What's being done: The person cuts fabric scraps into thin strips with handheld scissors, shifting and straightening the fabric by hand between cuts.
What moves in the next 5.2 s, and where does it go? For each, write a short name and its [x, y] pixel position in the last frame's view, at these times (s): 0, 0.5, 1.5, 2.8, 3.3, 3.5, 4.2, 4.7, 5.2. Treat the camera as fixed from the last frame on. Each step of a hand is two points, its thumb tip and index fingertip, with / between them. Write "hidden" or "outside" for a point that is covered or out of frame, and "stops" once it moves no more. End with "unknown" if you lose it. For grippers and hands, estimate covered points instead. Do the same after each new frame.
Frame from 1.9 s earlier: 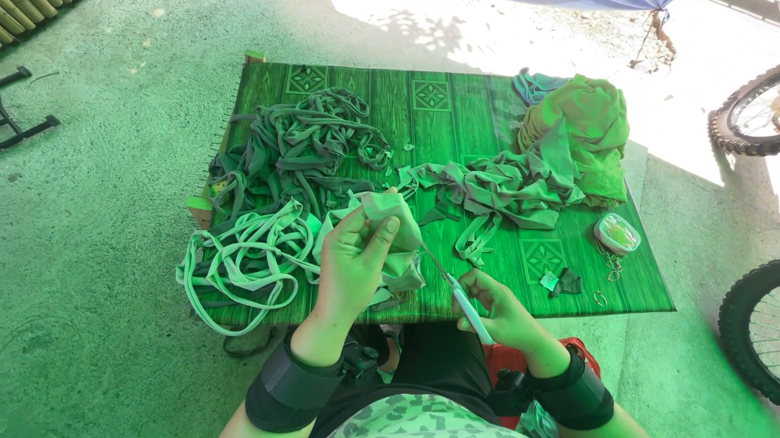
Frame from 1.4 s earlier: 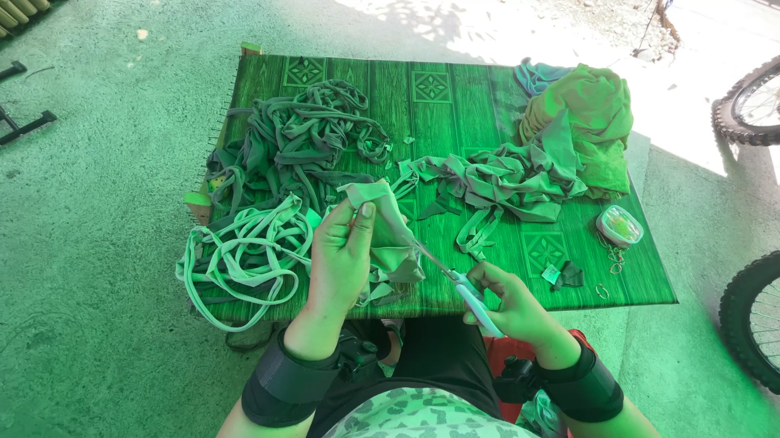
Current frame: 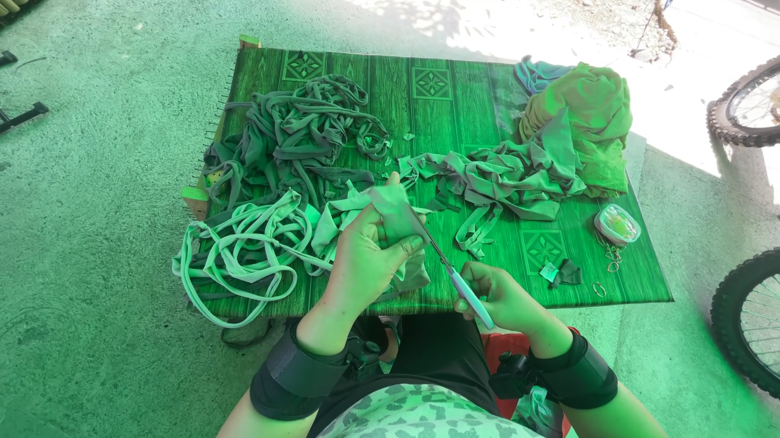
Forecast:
scissors with light blue handles: [453, 275] [452, 271] [492, 236] stops
pale fabric scrap with thin strip: [397, 221] [405, 226] [418, 246] [417, 259] [417, 250] [419, 260] [410, 252] [420, 256] [408, 261]
left hand: [422, 240]/[396, 175] [426, 253]/[426, 211] [415, 214]/[425, 190] [398, 234]/[400, 228] [395, 213]/[400, 212] [409, 233]/[413, 231] [397, 211]/[394, 213] [399, 213]/[397, 220] [393, 219]/[390, 229]
right hand: [455, 305]/[466, 295] [453, 299]/[463, 291] [412, 218]/[403, 187] [406, 230]/[411, 237] [414, 209]/[415, 208] [422, 209]/[409, 205] [409, 233]/[416, 230] [413, 221]/[422, 208] [406, 254]/[405, 249]

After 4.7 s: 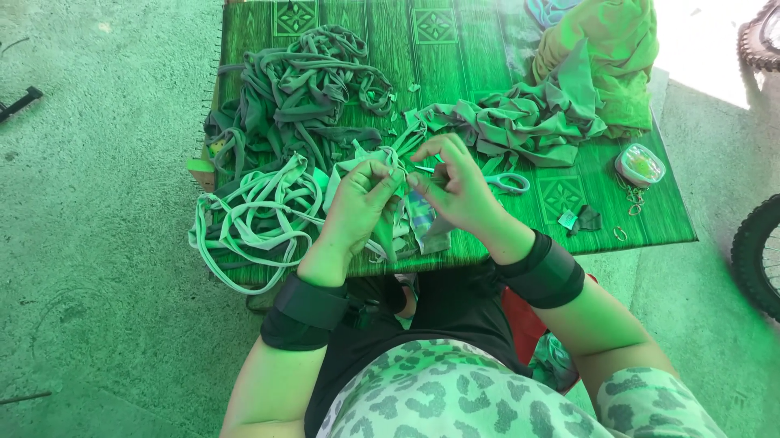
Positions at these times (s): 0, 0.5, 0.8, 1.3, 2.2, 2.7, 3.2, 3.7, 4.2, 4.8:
pale fabric scrap with thin strip: [420, 214] [408, 220] [420, 216] [420, 222] [424, 223] [426, 235] [425, 217] [423, 217] [427, 217] [420, 209]
left hand: [396, 172]/[394, 179] [390, 178]/[388, 189] [393, 176]/[405, 177] [402, 187]/[414, 168] [408, 204]/[392, 145] [422, 233]/[404, 173] [415, 197]/[416, 184] [392, 173]/[399, 176] [411, 189]/[417, 188] [402, 191]/[416, 186]
right hand: [411, 178]/[419, 165] [404, 212]/[402, 207] [421, 189]/[417, 183] [409, 193]/[411, 187] [419, 204]/[418, 194] [425, 229]/[424, 226] [426, 189]/[427, 185] [420, 207]/[414, 199] [417, 203]/[414, 189] [428, 196]/[421, 177]

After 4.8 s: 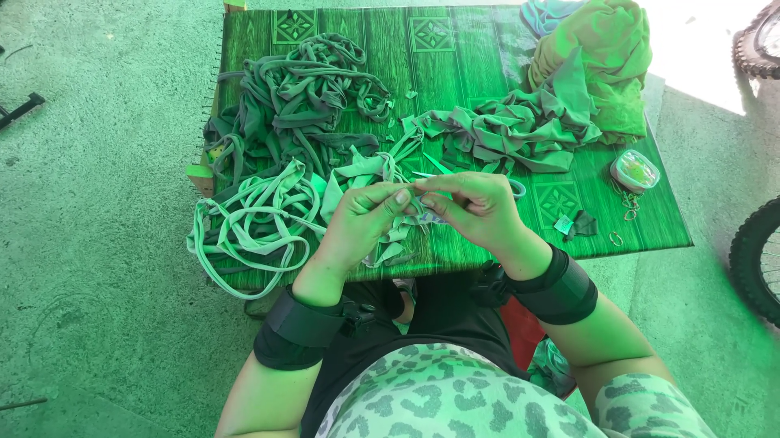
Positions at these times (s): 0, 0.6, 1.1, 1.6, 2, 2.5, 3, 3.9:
pale fabric scrap with thin strip: [419, 212] [416, 214] [422, 212] [435, 228] [425, 212] [418, 210] [406, 198] [436, 206]
left hand: [402, 194]/[416, 190] [409, 191]/[420, 181] [417, 212]/[411, 190] [418, 211]/[422, 199] [413, 199]/[402, 177] [403, 183]/[397, 177] [364, 102]/[359, 113] [410, 199]/[417, 173]
right hand: [428, 199]/[421, 180] [426, 201]/[429, 194] [427, 206]/[434, 201] [431, 192]/[428, 198] [429, 199]/[432, 191] [429, 208]/[439, 205] [414, 217]/[426, 228] [450, 196]/[454, 205]

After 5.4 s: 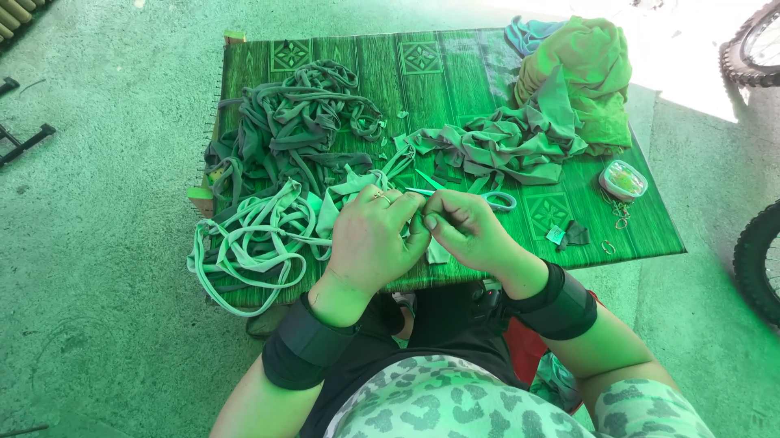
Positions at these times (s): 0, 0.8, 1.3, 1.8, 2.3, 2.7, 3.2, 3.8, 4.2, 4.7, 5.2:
pale fabric scrap with thin strip: [434, 243] [440, 234] [409, 216] [413, 215] [443, 228] [442, 224] [432, 232] [428, 231] [449, 249] [446, 252] [434, 244]
left hand: [419, 222]/[413, 207] [437, 231]/[420, 206] [393, 157]/[376, 161] [384, 138]/[369, 142] [265, 107]/[247, 116] [388, 177]/[386, 171] [427, 215]/[425, 187] [398, 193]/[405, 181] [399, 241]/[417, 236] [399, 245]/[424, 227] [392, 249]/[425, 231]
right hand: [432, 219]/[435, 225] [437, 205]/[439, 202] [410, 244]/[430, 255] [418, 252]/[438, 255] [481, 217]/[472, 210] [453, 206]/[446, 206] [430, 200]/[419, 188] [415, 193]/[419, 180] [431, 219]/[426, 231] [435, 214]/[431, 232] [428, 201]/[427, 201]

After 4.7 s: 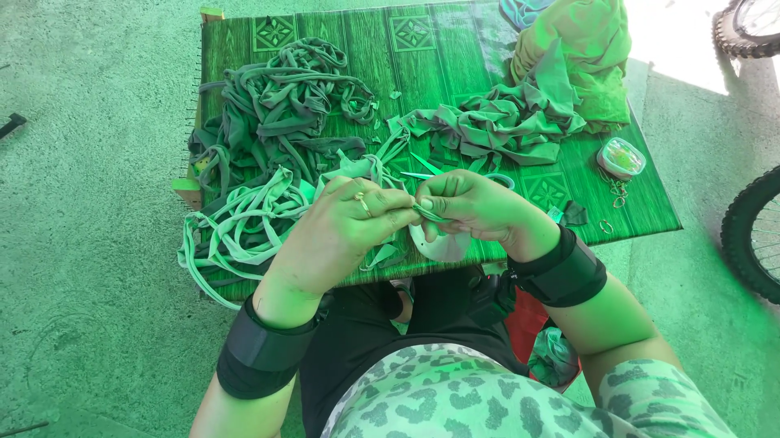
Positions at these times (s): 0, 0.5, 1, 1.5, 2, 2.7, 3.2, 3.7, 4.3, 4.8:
pale fabric scrap with thin strip: [436, 238] [424, 230] [408, 226] [416, 221] [409, 222] [413, 231] [405, 222] [419, 232] [425, 228] [407, 223]
left hand: [388, 233]/[413, 214] [382, 237]/[415, 218] [396, 209]/[417, 183] [393, 228]/[415, 194] [403, 226]/[419, 221] [405, 233]/[395, 213] [399, 224]/[405, 182] [390, 224]/[413, 202] [395, 217]/[406, 200] [388, 177]/[394, 176]
right hand: [424, 199]/[421, 218] [417, 186]/[416, 186] [403, 207]/[407, 197] [424, 191]/[417, 179] [412, 222]/[402, 211] [417, 226]/[415, 210] [411, 220]/[421, 205] [426, 211]/[419, 204] [445, 197]/[445, 177] [418, 225]/[421, 225]

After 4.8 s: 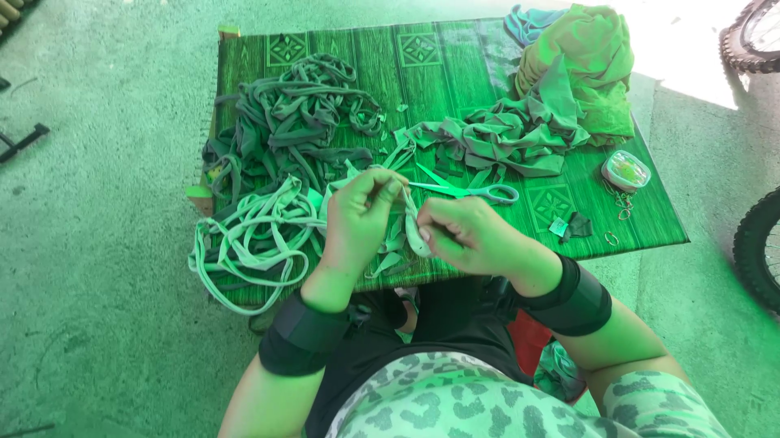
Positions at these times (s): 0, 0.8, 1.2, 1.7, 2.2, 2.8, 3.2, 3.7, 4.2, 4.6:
scissors with light blue handles: [463, 192] [463, 192] [476, 186] [474, 189] [458, 193] [451, 202] [460, 210] [461, 223] stops
left hand: [396, 184]/[402, 184] [381, 157]/[375, 152] [403, 223]/[397, 215] [404, 209]/[391, 202] [387, 183]/[382, 183] [409, 205]/[402, 188] [413, 202]/[410, 187] [404, 194]/[400, 188] [416, 203]/[414, 197] [417, 205]/[414, 197]
right hand: [425, 231]/[428, 231] [427, 238]/[425, 239] [492, 210]/[498, 200] [483, 219]/[491, 208] [474, 245]/[497, 199] [454, 257]/[475, 218] [460, 250]/[481, 233] [458, 273]/[467, 237] [457, 279]/[464, 249] [459, 274]/[470, 251]

